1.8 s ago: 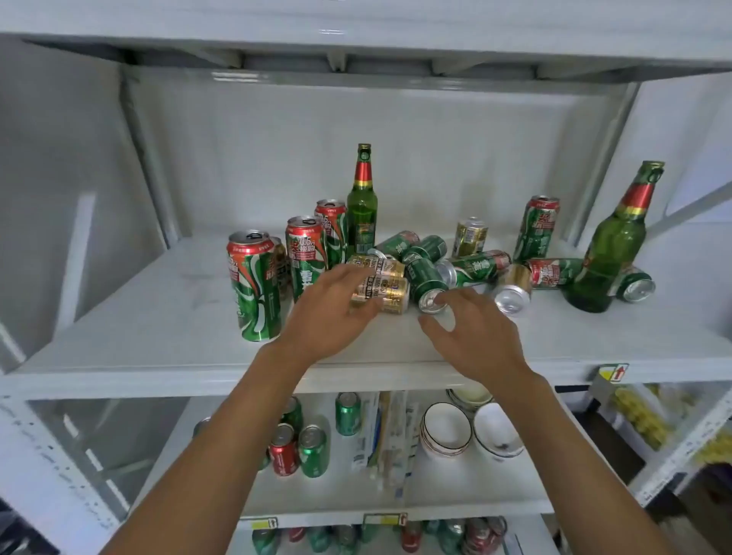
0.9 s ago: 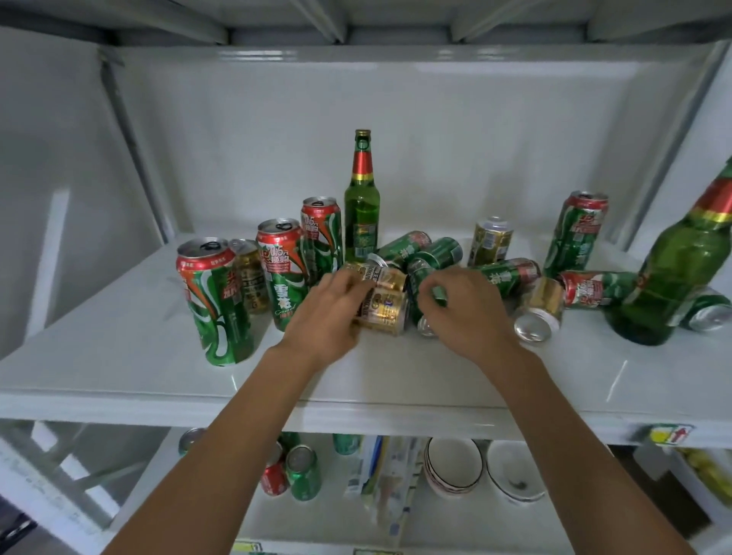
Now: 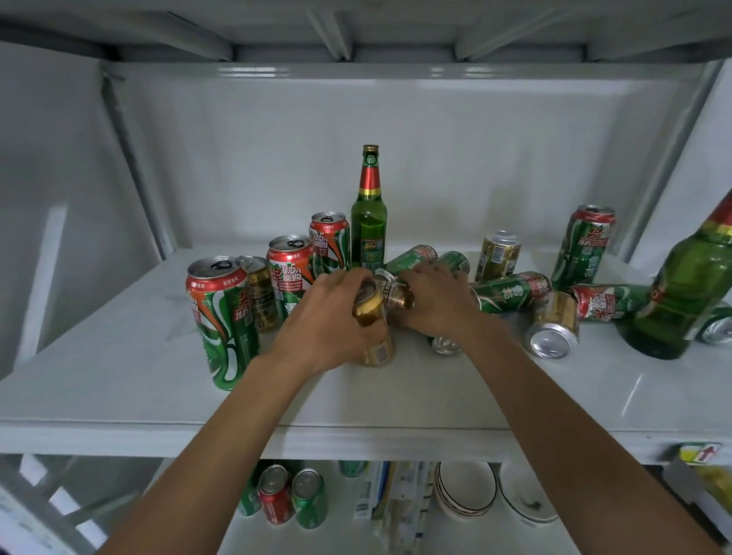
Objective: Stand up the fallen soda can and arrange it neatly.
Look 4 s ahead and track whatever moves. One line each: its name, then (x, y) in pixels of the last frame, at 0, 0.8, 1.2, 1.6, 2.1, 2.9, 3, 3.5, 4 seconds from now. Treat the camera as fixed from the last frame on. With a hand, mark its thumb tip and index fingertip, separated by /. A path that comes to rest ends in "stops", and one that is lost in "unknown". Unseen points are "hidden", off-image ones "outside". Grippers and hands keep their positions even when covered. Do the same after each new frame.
short gold can: (373, 326) (374, 310) (368, 322) (369, 320) (358, 319) stops
short gold can: (395, 291) (406, 301) (407, 322) stops
tall green and red can: (224, 323) (224, 323) (224, 323) (224, 323) (224, 323) (248, 308) stops
short green and white can: (445, 338) (445, 338) (445, 338) (445, 338) (445, 338) (445, 338) (445, 338) (443, 311) (462, 316)
left hand: (382, 322)/(374, 277) (379, 320)/(377, 268) (367, 321)/(384, 273) (372, 321)/(381, 266) (230, 347)/(169, 315) (277, 346)/(243, 307) (275, 345)/(242, 307) (223, 342)/(201, 320) (220, 353)/(193, 328)
right hand: (389, 315)/(401, 280) (401, 318)/(397, 283) (398, 323)/(395, 283) (394, 326)/(395, 271) (397, 333)/(430, 278) (424, 319)/(436, 286) (437, 321)/(444, 292) (422, 343)/(452, 300) (445, 301)/(475, 287)

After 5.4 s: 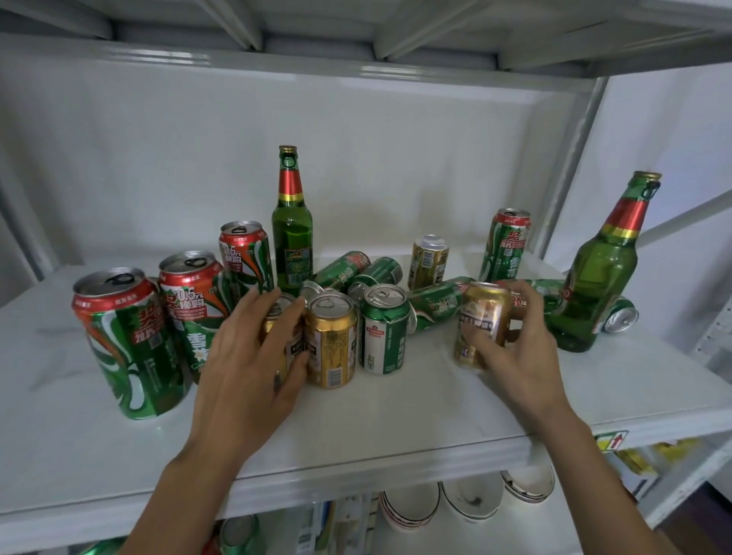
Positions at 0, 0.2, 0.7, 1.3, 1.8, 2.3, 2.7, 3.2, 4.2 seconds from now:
tall green and red can: (437, 303) (437, 303) (437, 303) (438, 309) (434, 282) (411, 285) stops
tall green and red can: (540, 295) (540, 295) (540, 295) (540, 295) (540, 295) (540, 295) (540, 295) (519, 302) (468, 272)
right hand: (466, 329)/(501, 285) (455, 353)/(500, 300) (490, 302)/(485, 272) (484, 311)/(469, 297) (454, 277)/(436, 240) (411, 285)/(390, 235) (478, 259)/(469, 257) (491, 314)/(487, 301) (461, 258)/(469, 232)

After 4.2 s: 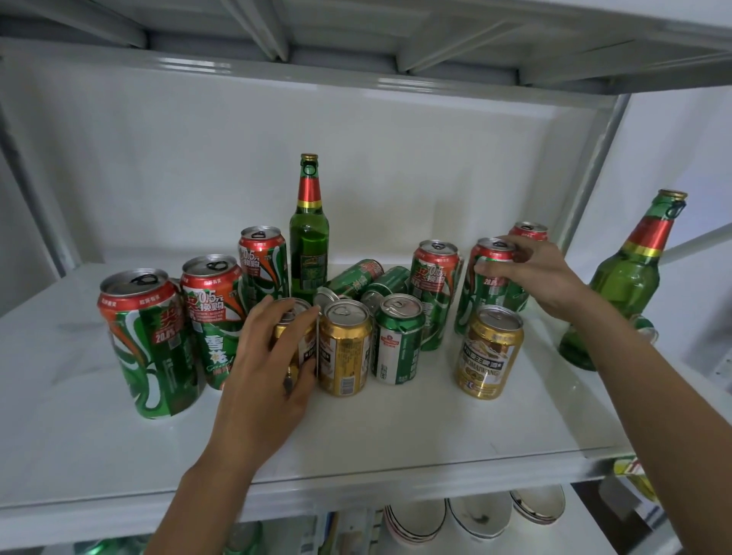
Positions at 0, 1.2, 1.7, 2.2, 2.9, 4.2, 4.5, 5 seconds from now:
short green Tsingtao can: (644, 330) hidden hidden (602, 360) (555, 346) stops

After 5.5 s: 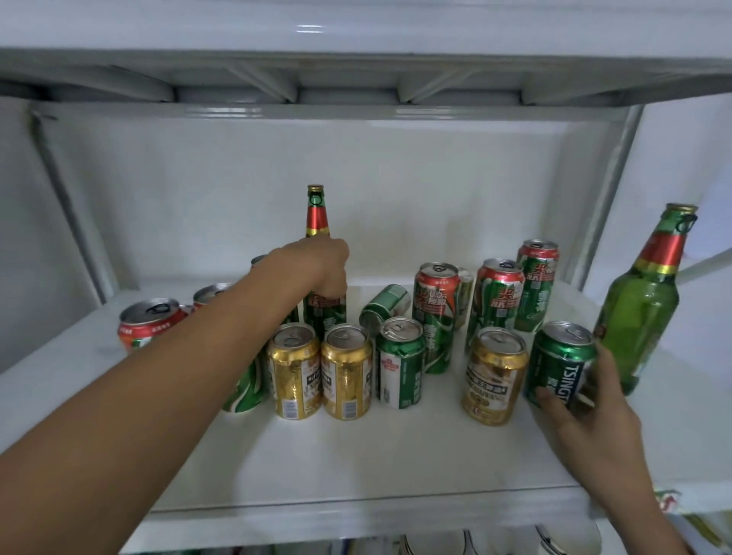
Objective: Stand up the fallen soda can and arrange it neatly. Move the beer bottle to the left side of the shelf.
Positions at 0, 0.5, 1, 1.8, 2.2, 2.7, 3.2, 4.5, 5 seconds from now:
tall green and red can: (435, 317) (435, 317) (461, 323) stops
green glass beer bottle: (317, 237) (317, 237) (317, 237) (317, 237) (317, 237) (317, 237) (317, 237) (317, 245) (303, 218)
left hand: (331, 283)/(327, 276) (460, 303)/(454, 247) (484, 316)/(485, 266) (416, 289)/(410, 274) (404, 324)/(386, 297) (411, 309)/(386, 288) (419, 304)/(403, 285) (335, 221)/(310, 214) (306, 175)/(288, 176)
right hand: (538, 390)/(575, 340) (540, 392)/(578, 341) (541, 390)/(582, 339) (541, 391)/(579, 338) (540, 392)/(580, 336) (540, 393)/(576, 338) (540, 392)/(582, 336) (502, 395)/(584, 341) (534, 402)/(586, 335)

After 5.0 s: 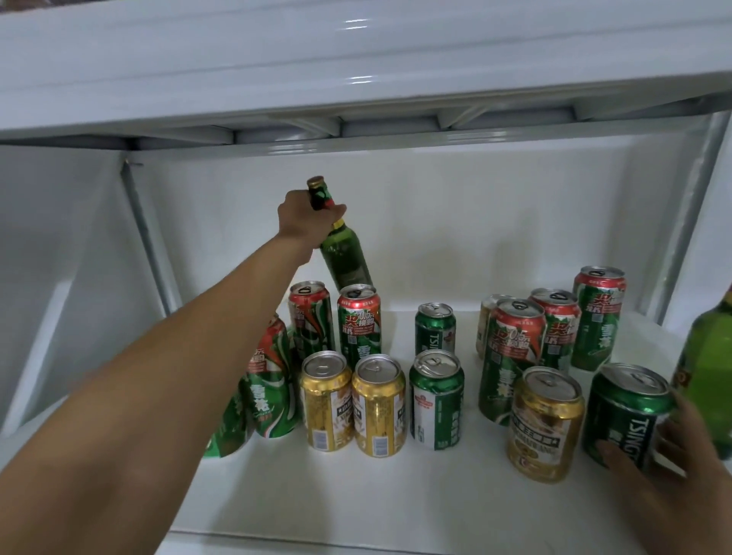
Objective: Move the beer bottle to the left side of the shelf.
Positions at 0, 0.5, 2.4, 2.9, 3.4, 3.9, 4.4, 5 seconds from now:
green glass beer bottle: (341, 246) hidden hidden hidden hidden (60, 342) (72, 336) (80, 334)
green glass beer bottle: (709, 372) hidden hidden hidden hidden (32, 351) (93, 339) (124, 331)

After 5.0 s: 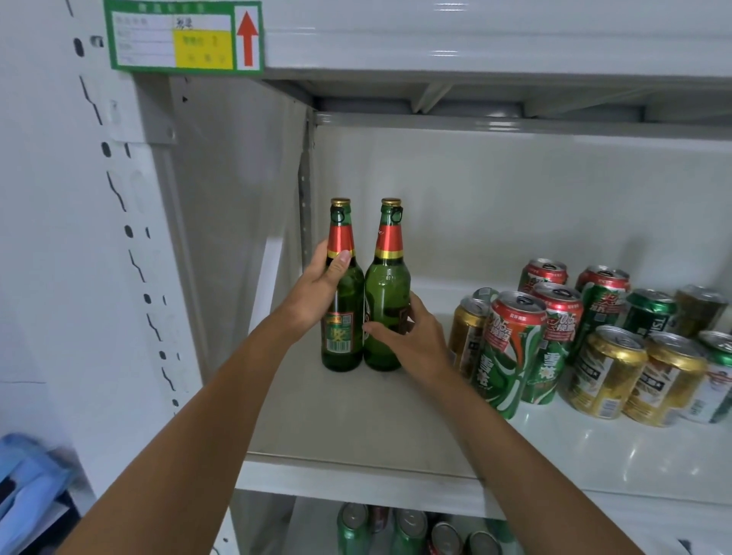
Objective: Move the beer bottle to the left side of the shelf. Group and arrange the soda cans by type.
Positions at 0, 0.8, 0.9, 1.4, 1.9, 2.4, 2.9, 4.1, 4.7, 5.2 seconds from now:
short gold can: (606, 371) (606, 371) (606, 371) (606, 371) (606, 371) (606, 371) (606, 371) (616, 371) (627, 364) (636, 360)
short gold can: (663, 379) (663, 379) (663, 379) (663, 379) (663, 379) (663, 379) (663, 379) (663, 379) (681, 372) (693, 369)
tall green and red can: (508, 354) (508, 354) (508, 354) (506, 350) (508, 354) (442, 355) (430, 356) (454, 351) stops
tall green and red can: (550, 342) (550, 342) (550, 342) (550, 342) (551, 345) (509, 361) (504, 362) (500, 356) stops
short green and white can: (711, 378) (711, 378) (711, 378) (711, 378) (711, 378) (711, 378) (711, 378) (711, 378) outside outside
left hand: (347, 249)/(342, 232) (343, 256)/(319, 222) (368, 267)/(355, 228) (540, 356)/(493, 289) (541, 362)/(512, 298) (476, 361)/(433, 298) (470, 411)/(431, 352) (647, 405)/(610, 331) (643, 391)/(624, 324) (581, 387)/(584, 320)
right hand: (364, 326)/(386, 291) (383, 371)/(430, 303) (406, 402)/(430, 322) (612, 319)/(615, 300) (551, 340)/(556, 294) (507, 352)/(515, 296) (497, 398)/(518, 349) (695, 378)/(721, 328) (699, 383)/(698, 333) (692, 369)/(713, 320)

